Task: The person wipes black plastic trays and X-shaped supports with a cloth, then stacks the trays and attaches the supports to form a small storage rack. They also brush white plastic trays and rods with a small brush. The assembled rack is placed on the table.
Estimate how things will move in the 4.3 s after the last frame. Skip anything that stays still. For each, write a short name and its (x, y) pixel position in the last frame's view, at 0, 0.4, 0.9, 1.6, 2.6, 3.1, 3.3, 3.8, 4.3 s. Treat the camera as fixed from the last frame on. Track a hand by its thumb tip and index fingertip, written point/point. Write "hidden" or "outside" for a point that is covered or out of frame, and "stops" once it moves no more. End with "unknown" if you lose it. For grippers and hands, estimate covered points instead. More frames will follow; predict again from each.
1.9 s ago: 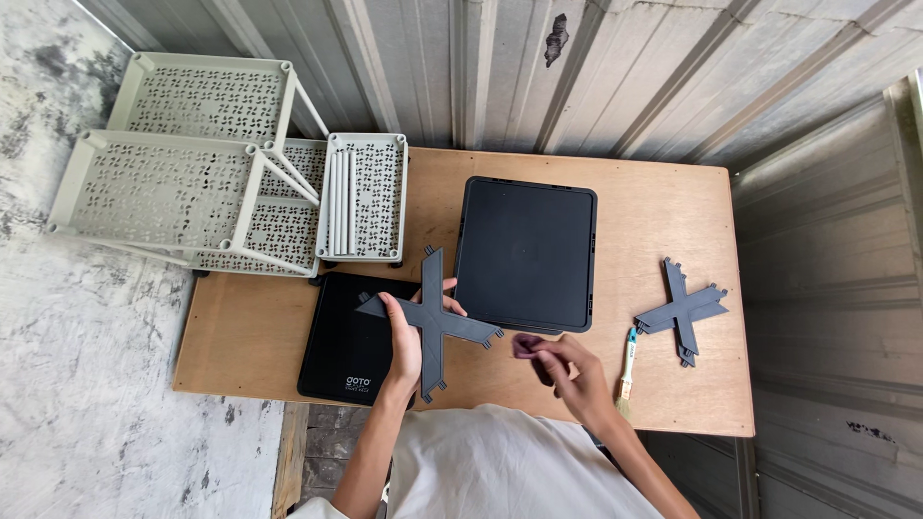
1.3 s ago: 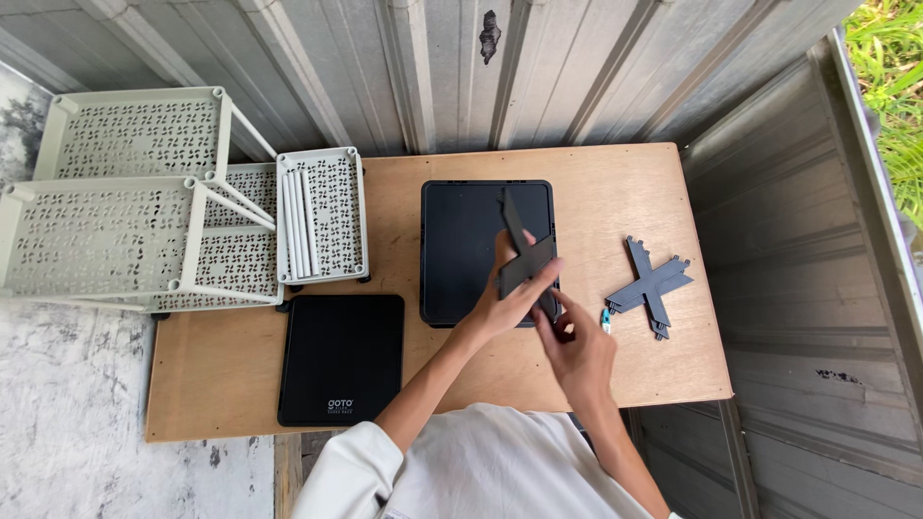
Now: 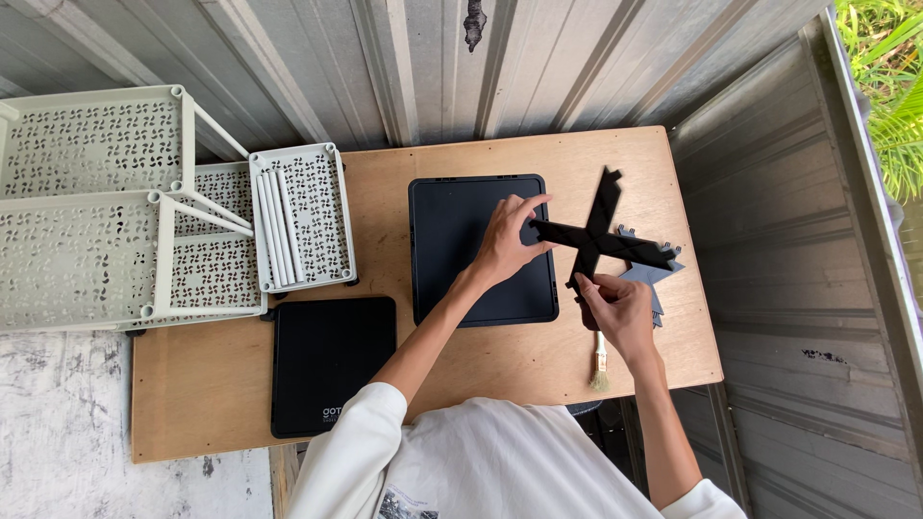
black X-shaped support: (594, 241) (589, 244) (579, 247) (567, 252) (566, 256) (561, 239) stops
black X-shaped support: (643, 271) (643, 271) (643, 271) (643, 271) (643, 271) (643, 271) (642, 270) (669, 267) (538, 325)
purple cloth: (591, 310) (573, 312) (568, 309) (568, 316) (565, 321) (640, 315) (632, 320) (650, 326) (579, 393)
left hand: (555, 247)/(551, 205) (550, 245)/(552, 209) (550, 245)/(551, 216) (547, 247)/(553, 216) (547, 248)/(549, 216) (536, 314)/(539, 304) (560, 371)/(574, 364) (581, 384)/(581, 334) (537, 316)/(558, 278)
right hand: (578, 278)/(578, 292) (568, 279)/(572, 285) (557, 281)/(563, 288) (555, 287)/(566, 292) (553, 291)/(563, 303) (642, 285)/(652, 279) (640, 301)/(664, 294) (662, 308)/(680, 295) (573, 376)/(576, 337)

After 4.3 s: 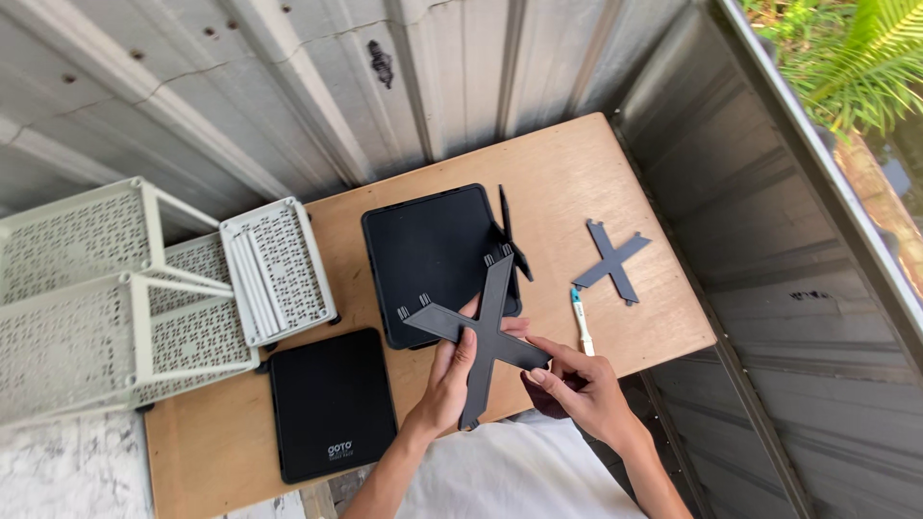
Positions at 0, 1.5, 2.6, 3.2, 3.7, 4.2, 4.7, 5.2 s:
black X-shaped support: (485, 336) (390, 371) (405, 384) (385, 366) (386, 367) (401, 371) (390, 366) (343, 379)
purple cloth: (547, 392) (445, 376) (405, 348) (398, 369) (416, 366) (414, 355) (408, 364) (482, 358)
left hand: (468, 330)/(492, 287) (338, 371)/(397, 328) (336, 375)/(426, 337) (302, 371)/(403, 320) (294, 382)/(398, 318) (325, 364)/(419, 325) (313, 365)/(408, 327) (247, 398)/(350, 329)
right hand: (537, 376)/(534, 338) (413, 404)/(395, 383) (412, 376)/(398, 368) (396, 401)/(385, 392) (407, 391)/(402, 380) (404, 381)/(397, 371) (404, 387)/(393, 381) (466, 367)/(465, 358)

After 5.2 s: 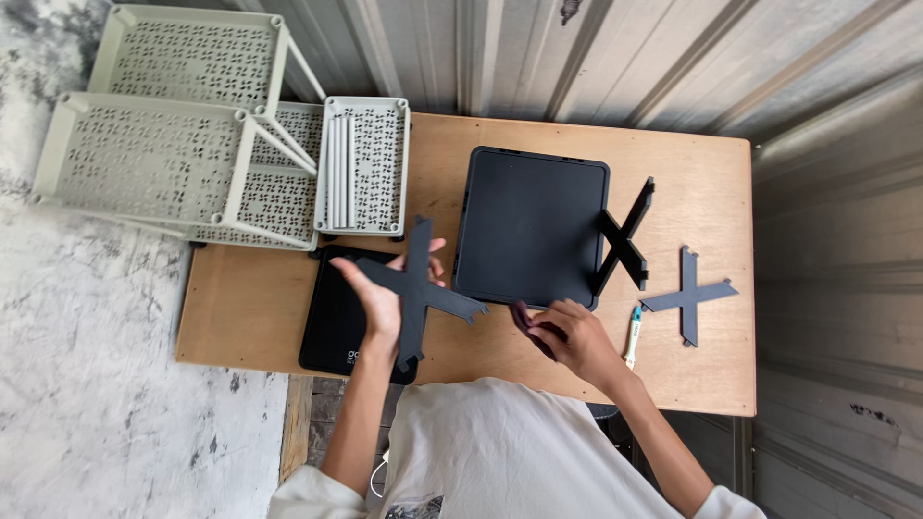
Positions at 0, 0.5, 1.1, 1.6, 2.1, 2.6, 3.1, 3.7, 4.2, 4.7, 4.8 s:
black X-shaped support: (414, 288) (439, 298) (481, 308) (513, 224) (496, 212) (498, 218) (493, 215) (482, 209) (482, 212) (481, 215) (496, 209)
purple cloth: (534, 329) (560, 351) (592, 341) stops
left hand: (330, 265)/(439, 245) (369, 256)/(459, 265) (440, 255)/(494, 274) (475, 248)/(472, 215) (476, 214)/(475, 179) (472, 213)/(476, 182) (481, 215)/(477, 181) (475, 213)/(468, 178) (475, 218)/(468, 177) (466, 224)/(446, 190) (463, 235)/(460, 215)
right hand: (533, 331)/(534, 322) (569, 362)/(565, 345) (507, 342)/(493, 321) (510, 265)/(509, 236) (492, 254)/(489, 237) (479, 252)/(478, 231) (472, 256)/(479, 246) (463, 253)/(474, 234) (454, 254)/(471, 225) (493, 262)/(500, 236) (543, 286)/(542, 272)

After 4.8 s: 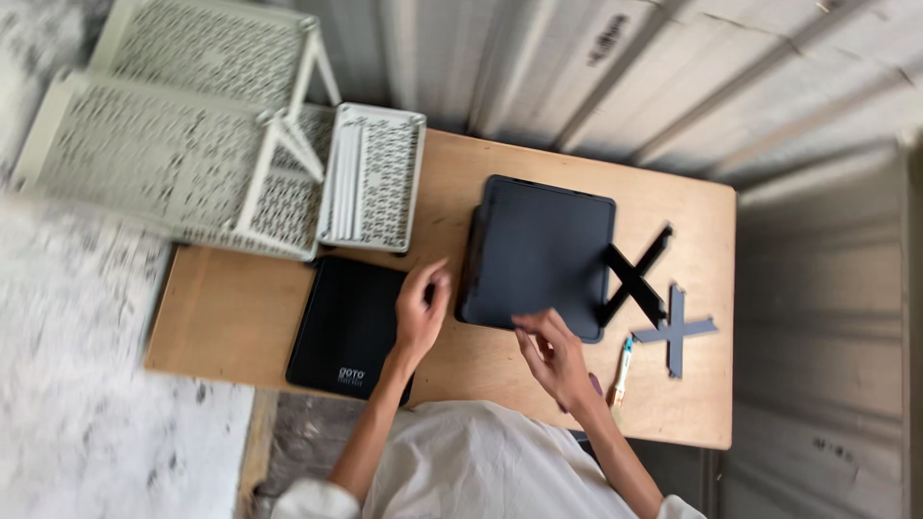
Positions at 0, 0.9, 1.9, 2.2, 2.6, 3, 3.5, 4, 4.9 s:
black X-shaped support: (675, 330) (694, 340) (616, 392) (583, 380) (573, 379) (560, 364) (548, 347) (534, 343) (540, 331)
purple cloth: (593, 386) (593, 386) (589, 396) (554, 382) (601, 384) (560, 339) (536, 352) (503, 386) (547, 372)
left hand: (445, 282)/(443, 263) (650, 371)/(663, 329) (611, 410)/(618, 389) (577, 391)/(583, 363) (562, 379)/(575, 356) (554, 362)/(569, 366) (542, 339)/(568, 329) (519, 330)/(547, 323) (517, 316)/(552, 305)
right hand: (520, 336)/(519, 322) (689, 368)/(704, 363) (572, 413)/(588, 384) (575, 400)/(577, 382) (646, 394)/(643, 366) (595, 382)/(605, 361) (564, 376)/(569, 359) (534, 398)/(534, 379) (574, 379)/(586, 373)

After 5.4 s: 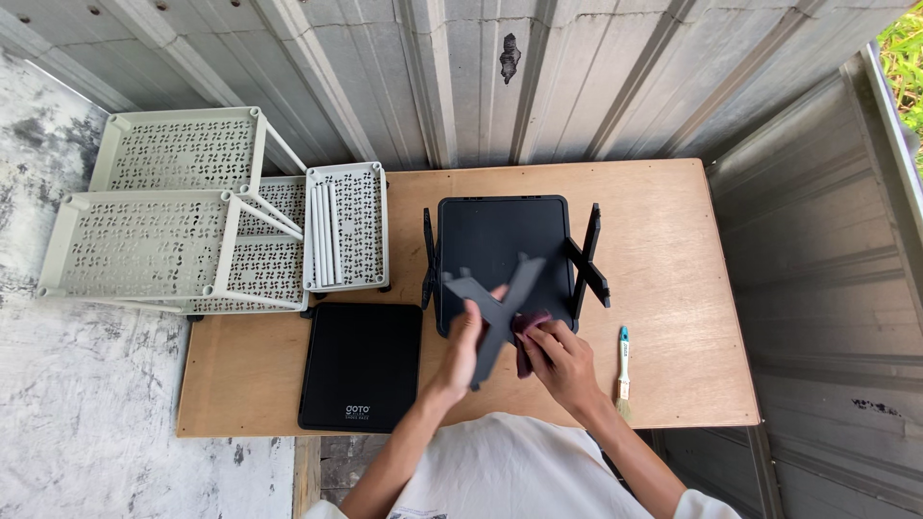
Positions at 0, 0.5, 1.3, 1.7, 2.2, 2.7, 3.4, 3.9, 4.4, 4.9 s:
black X-shaped support: (498, 316) (494, 320) (493, 331) (480, 315) (499, 330) (494, 324) (488, 324) (511, 342) (501, 329) (494, 344)
purple cloth: (528, 337) (524, 341) (525, 288) (482, 335) (493, 317) (515, 340) (495, 315) (504, 327) (488, 378) (593, 368)
left hand: (470, 302)/(509, 289) (475, 311)/(500, 298) (473, 312)/(500, 303) (454, 298)/(492, 287) (473, 315)/(510, 311) (468, 308)/(500, 297) (463, 306)/(498, 299) (484, 317)/(518, 309) (468, 302)/(511, 300) (483, 327)/(507, 331)
right hand: (520, 335)/(526, 325) (519, 338)/(523, 330) (526, 313)/(518, 294) (485, 354)/(477, 333) (506, 326)/(500, 307) (512, 365)/(519, 332) (505, 329)/(501, 304) (508, 340)/(505, 317) (491, 391)/(486, 369) (592, 370)/(600, 360)

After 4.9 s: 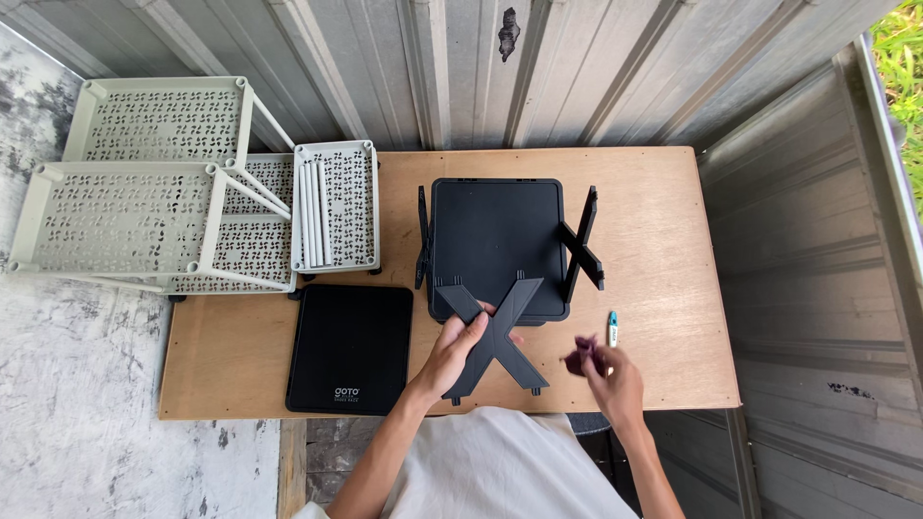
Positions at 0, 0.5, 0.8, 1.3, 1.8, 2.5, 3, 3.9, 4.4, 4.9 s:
black X-shaped support: (493, 332) (500, 348) (507, 333) (512, 151) (494, 135) (496, 142) (493, 145) (496, 152) (465, 142) (465, 142)
purple cloth: (584, 358) (568, 374) (558, 366) stops
left hand: (483, 314)/(506, 319) (496, 323)/(510, 316) (500, 296)/(522, 298) (471, 166)/(466, 130) (467, 153)/(476, 143) (471, 159)/(478, 149) (469, 162)/(475, 153) (457, 170)/(464, 162) (303, 304)/(302, 292) (300, 357)/(278, 344)
right hand: (586, 359)/(593, 350) (565, 354)/(577, 326) (541, 350)/(518, 326) (535, 149)/(528, 142) (514, 141)/(514, 147) (519, 154)/(516, 151) (517, 164)/(507, 153) (522, 173)/(523, 157) (520, 301)/(512, 299) (402, 356)/(406, 335)

